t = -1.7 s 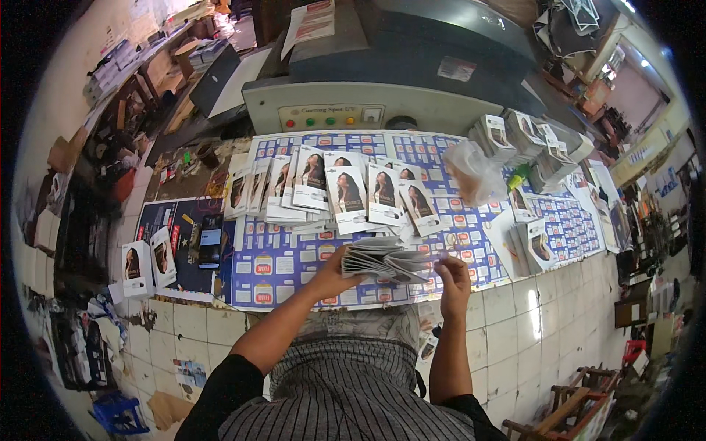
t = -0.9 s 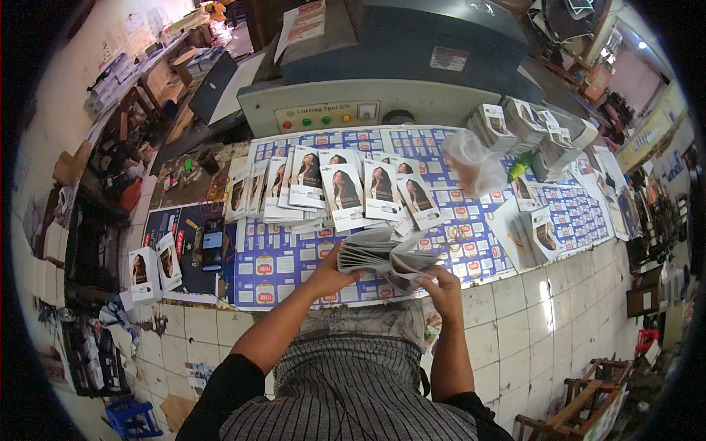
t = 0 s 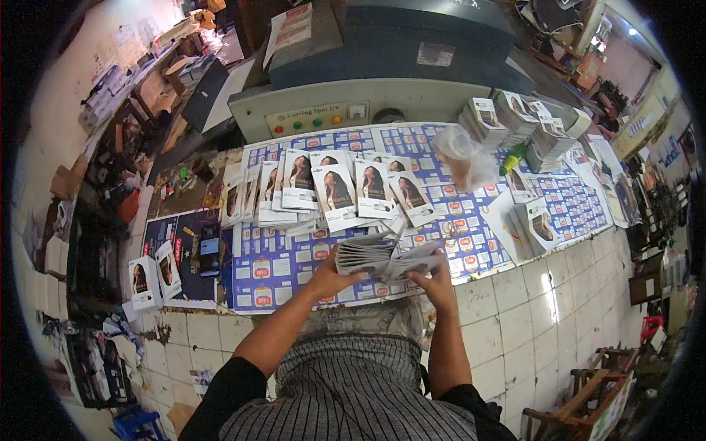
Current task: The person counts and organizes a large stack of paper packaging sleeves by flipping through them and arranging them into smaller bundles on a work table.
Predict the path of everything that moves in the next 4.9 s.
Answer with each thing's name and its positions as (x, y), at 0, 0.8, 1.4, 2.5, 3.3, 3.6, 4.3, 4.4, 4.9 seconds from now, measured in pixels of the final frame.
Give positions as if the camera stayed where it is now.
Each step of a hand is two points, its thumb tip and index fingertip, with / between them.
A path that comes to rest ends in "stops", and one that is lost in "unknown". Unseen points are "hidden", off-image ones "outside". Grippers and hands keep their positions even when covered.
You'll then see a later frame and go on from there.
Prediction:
stack of printed paper sleeves: (381, 258) (323, 266) (346, 279) (316, 268) (338, 278) (327, 273) (333, 275) (331, 281) (325, 278)
left hand: (364, 274)/(356, 248) (315, 254)/(313, 253) (329, 271)/(326, 259) (295, 264)/(290, 254) (336, 283)/(328, 262) (328, 291)/(317, 257) (325, 288)/(310, 260) (322, 286)/(308, 262) (319, 282)/(314, 275)
right hand: (410, 273)/(429, 243) (394, 272)/(390, 262) (365, 276)/(365, 261) (406, 267)/(405, 247) (355, 274)/(370, 252) (343, 284)/(346, 260) (341, 285)/(339, 268) (340, 283)/(338, 271) (334, 289)/(345, 277)

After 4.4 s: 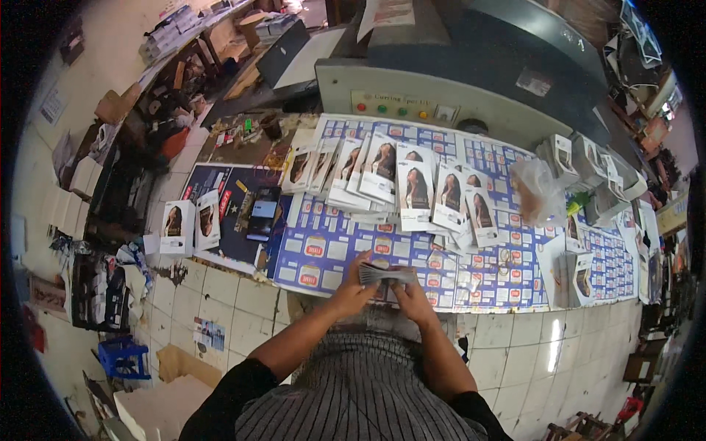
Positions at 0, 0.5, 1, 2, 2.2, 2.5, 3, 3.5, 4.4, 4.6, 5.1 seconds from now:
stack of printed paper sleeves: (385, 277) (376, 271) (370, 282) (370, 272) (370, 273) (372, 270) (370, 275) (349, 273) (364, 272) stops
small bundle of printed paper sleeves: (482, 216) (482, 216) (482, 216) (482, 216) (482, 216) (482, 216) (482, 216) (463, 215) (464, 216) (480, 204) (496, 207)
left hand: (374, 279)/(368, 252) (369, 274)/(365, 265) (368, 257)/(374, 237) (355, 283)/(346, 243) (352, 295)/(344, 256) (364, 276)/(354, 247) (367, 259)/(361, 250) (346, 259)/(343, 254) (355, 260)/(353, 255) stops
right hand: (393, 282)/(394, 269) (383, 285)/(396, 275) (376, 263)/(385, 242) (374, 261)/(383, 240) (375, 261)/(385, 241) (379, 262)/(387, 241) (380, 262)/(386, 241) (461, 218)/(486, 208) (463, 209)/(471, 206) (491, 195)/(489, 193) (508, 201)/(507, 194)

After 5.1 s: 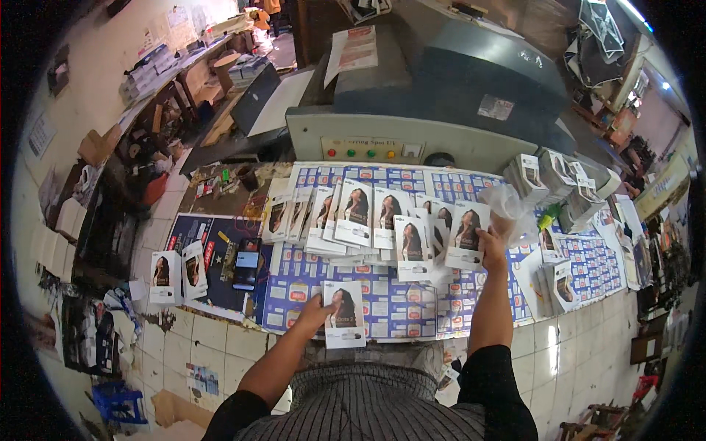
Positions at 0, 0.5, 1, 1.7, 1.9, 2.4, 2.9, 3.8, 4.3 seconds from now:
stack of printed paper sleeves: (344, 313) (350, 312) (348, 307) (356, 291) (355, 293) (351, 299) (346, 305) (350, 300) (347, 298)
small bundle of printed paper sleeves: (468, 235) (353, 308) hidden hidden hidden hidden hidden hidden hidden
small bundle of printed paper sleeves: (413, 247) (413, 247) (397, 249) hidden hidden hidden hidden hidden hidden
small bundle of printed paper sleeves: (389, 216) (389, 216) (389, 216) (389, 216) (389, 216) (389, 216) (353, 289) hidden hidden
loose bundle of printed paper sleeves: hidden hidden hidden hidden hidden (403, 231) (403, 231) (403, 228) (407, 280)
left hand: (338, 302)/(336, 295) (334, 295)/(334, 292) (344, 296)/(338, 289) (353, 304)/(341, 273) (355, 307)/(331, 269) (345, 296)/(340, 286) (335, 285)/(342, 285) (346, 299)/(340, 284) (343, 296)/(339, 286)
right hand: (479, 227)/(477, 221) (359, 299)/(362, 288) (401, 278)/(401, 250) (366, 303)/(371, 274) (364, 307)/(372, 272) (375, 260)/(395, 226) (361, 323)/(351, 302) (406, 242)/(409, 235) (421, 289)/(418, 274)

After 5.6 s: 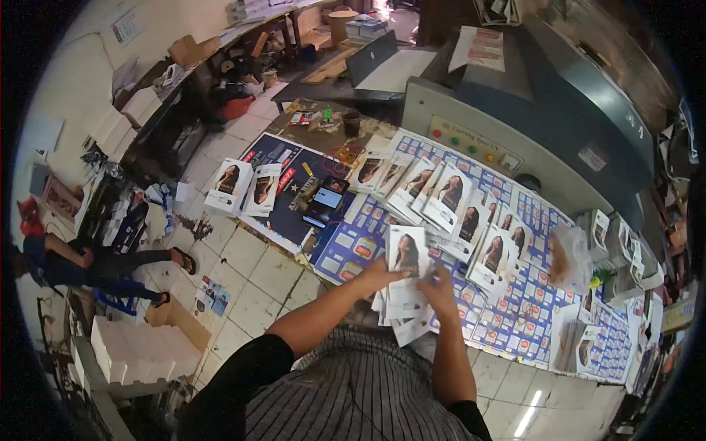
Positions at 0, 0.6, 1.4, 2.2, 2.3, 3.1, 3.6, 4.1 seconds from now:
stack of printed paper sleeves: (406, 276) (441, 264) (435, 255) (427, 269) (425, 270) (424, 276) (424, 277) (429, 289)
left hand: (406, 271)/(405, 253) (433, 283)/(417, 245) (427, 287)/(419, 241) (415, 291)/(406, 251) (414, 291)/(403, 250) (415, 287)/(410, 255) (415, 285)/(412, 263) (416, 294)/(417, 273)
right hand: (413, 281)/(433, 260) (436, 280)/(454, 260) (444, 283)/(439, 284) (423, 289)/(426, 272) (420, 290)/(423, 273) (419, 289)/(430, 267) (420, 286)/(429, 276) (427, 298)/(435, 287)

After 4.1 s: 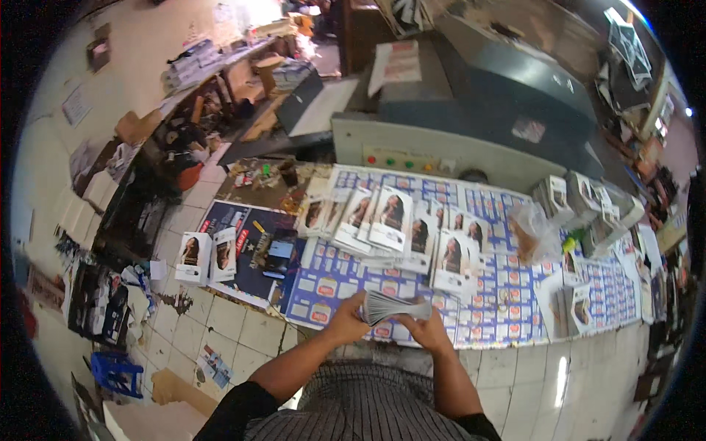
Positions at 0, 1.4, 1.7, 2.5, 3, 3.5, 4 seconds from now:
stack of printed paper sleeves: (395, 309) (428, 325) (415, 340) (443, 308) (391, 315) (366, 307) (365, 307)
left hand: (383, 317)/(379, 298) (414, 335)/(410, 290) (410, 323)/(409, 307) (402, 335)/(401, 322) (389, 313)/(387, 296) (361, 301)/(359, 293) (362, 301)/(360, 293)
right hand: (396, 318)/(401, 305) (437, 329)/(447, 322) (436, 329)/(445, 322) (470, 300)/(477, 290) (411, 296)/(413, 292) (473, 240)/(487, 253) (452, 257)/(474, 251)

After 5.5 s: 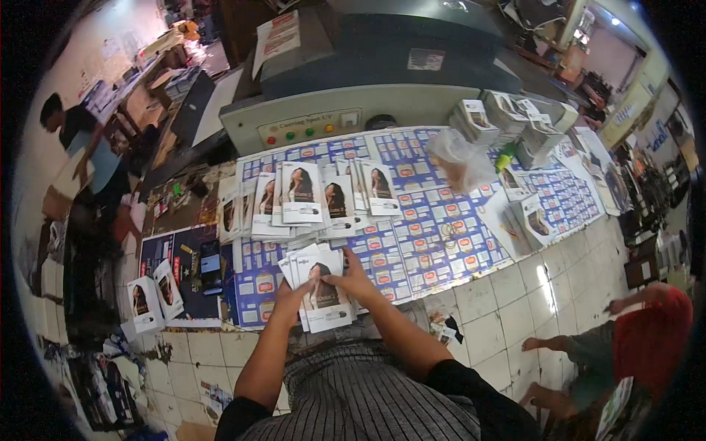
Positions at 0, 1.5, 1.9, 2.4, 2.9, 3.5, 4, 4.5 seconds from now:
stack of printed paper sleeves: (320, 287) (334, 269) (337, 262) (337, 274) (333, 270) (340, 283) (328, 277) (307, 296)
left hand: (312, 278)/(307, 267) (337, 299)/(305, 259) (337, 285)/(307, 256) (334, 296)/(307, 264) (339, 296)/(315, 264) (326, 301)/(316, 264) (319, 293)/(310, 269) (302, 288)/(302, 283)
right hand: (325, 272)/(335, 251) (341, 299)/(349, 257) (350, 283)/(348, 259) (346, 289)/(351, 256) (331, 308)/(309, 264) (367, 281)/(357, 259) (359, 241)/(365, 220) (352, 193)/(371, 192)

